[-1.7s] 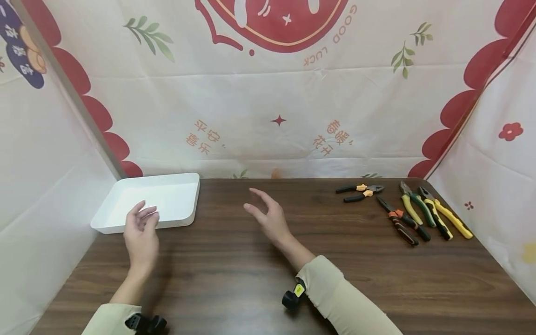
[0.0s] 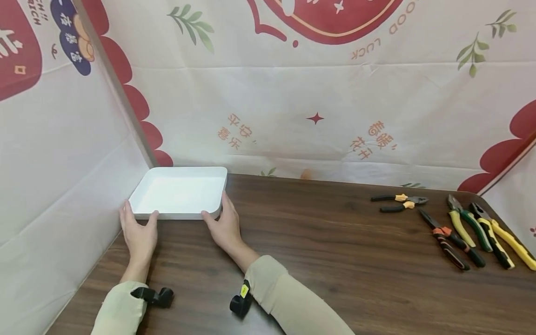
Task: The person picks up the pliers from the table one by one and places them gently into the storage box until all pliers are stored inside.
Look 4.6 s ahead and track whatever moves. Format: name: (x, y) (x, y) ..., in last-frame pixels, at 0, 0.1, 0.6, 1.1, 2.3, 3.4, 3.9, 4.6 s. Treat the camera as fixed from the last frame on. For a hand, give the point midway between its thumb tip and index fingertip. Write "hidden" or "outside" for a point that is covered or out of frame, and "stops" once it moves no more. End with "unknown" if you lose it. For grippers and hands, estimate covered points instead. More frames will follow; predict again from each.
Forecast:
white rectangular tray: (180, 193) (180, 193) (184, 193) (186, 194) (209, 198) (247, 198) (276, 198) (309, 198)
left hand: (148, 206) (148, 206) (151, 209) (152, 210) (174, 210) (220, 208) (248, 208) (283, 206)
right hand: (223, 200) (224, 202) (227, 204) (230, 206) (256, 211) (296, 213) (324, 214) (358, 214)

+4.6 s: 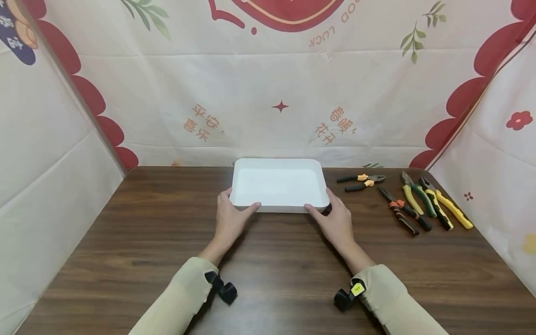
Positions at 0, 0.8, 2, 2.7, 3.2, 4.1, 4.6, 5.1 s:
right hand: (325, 197) (330, 197) (330, 194) (359, 190) (419, 187) (449, 196) (451, 200) (449, 202)

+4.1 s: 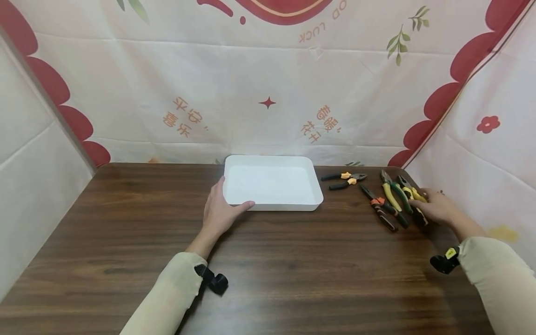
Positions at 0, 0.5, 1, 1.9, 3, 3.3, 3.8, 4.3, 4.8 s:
yellow and black combination pliers: (416, 196) (416, 196) (416, 197) (415, 198) (419, 190) (413, 183) (392, 172) (366, 166) (348, 155)
right hand: (424, 194) (425, 198) (424, 200) (424, 202) (425, 195) (420, 186) (398, 173) (372, 166) (357, 158)

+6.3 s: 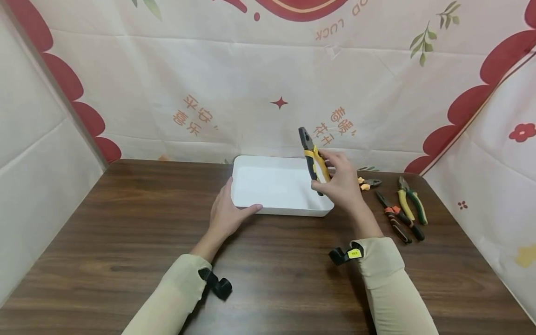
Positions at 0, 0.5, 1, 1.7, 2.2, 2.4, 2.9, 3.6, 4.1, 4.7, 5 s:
yellow and black combination pliers: (315, 162) (301, 175) (294, 184) (290, 189) (287, 196) stops
right hand: (324, 166) (311, 180) (305, 189) (303, 195) (302, 201) (302, 201) (300, 202) (303, 193) (343, 186) (388, 181) (401, 184)

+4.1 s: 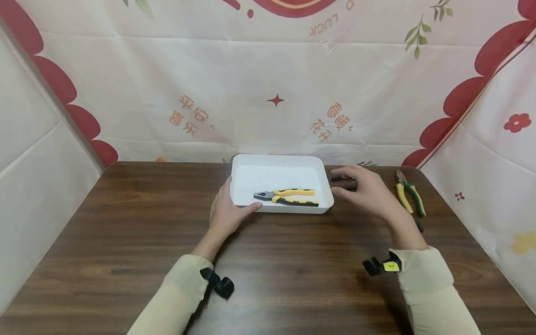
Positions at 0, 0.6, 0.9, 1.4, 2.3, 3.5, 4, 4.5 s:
right hand: (341, 182) (386, 176) (399, 178) (404, 191) (401, 208) stops

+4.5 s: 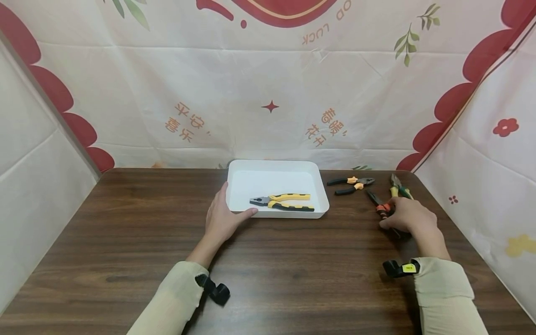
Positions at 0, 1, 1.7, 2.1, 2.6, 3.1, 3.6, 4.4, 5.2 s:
orange and black needle-nose pliers: (388, 214) (377, 208) (352, 186) (331, 178) (312, 170) (301, 168) (294, 172) (288, 181) (284, 185)
right hand: (394, 214) (381, 209) (358, 189) (339, 183) (319, 174) (310, 171) (302, 175) (295, 185) (293, 186)

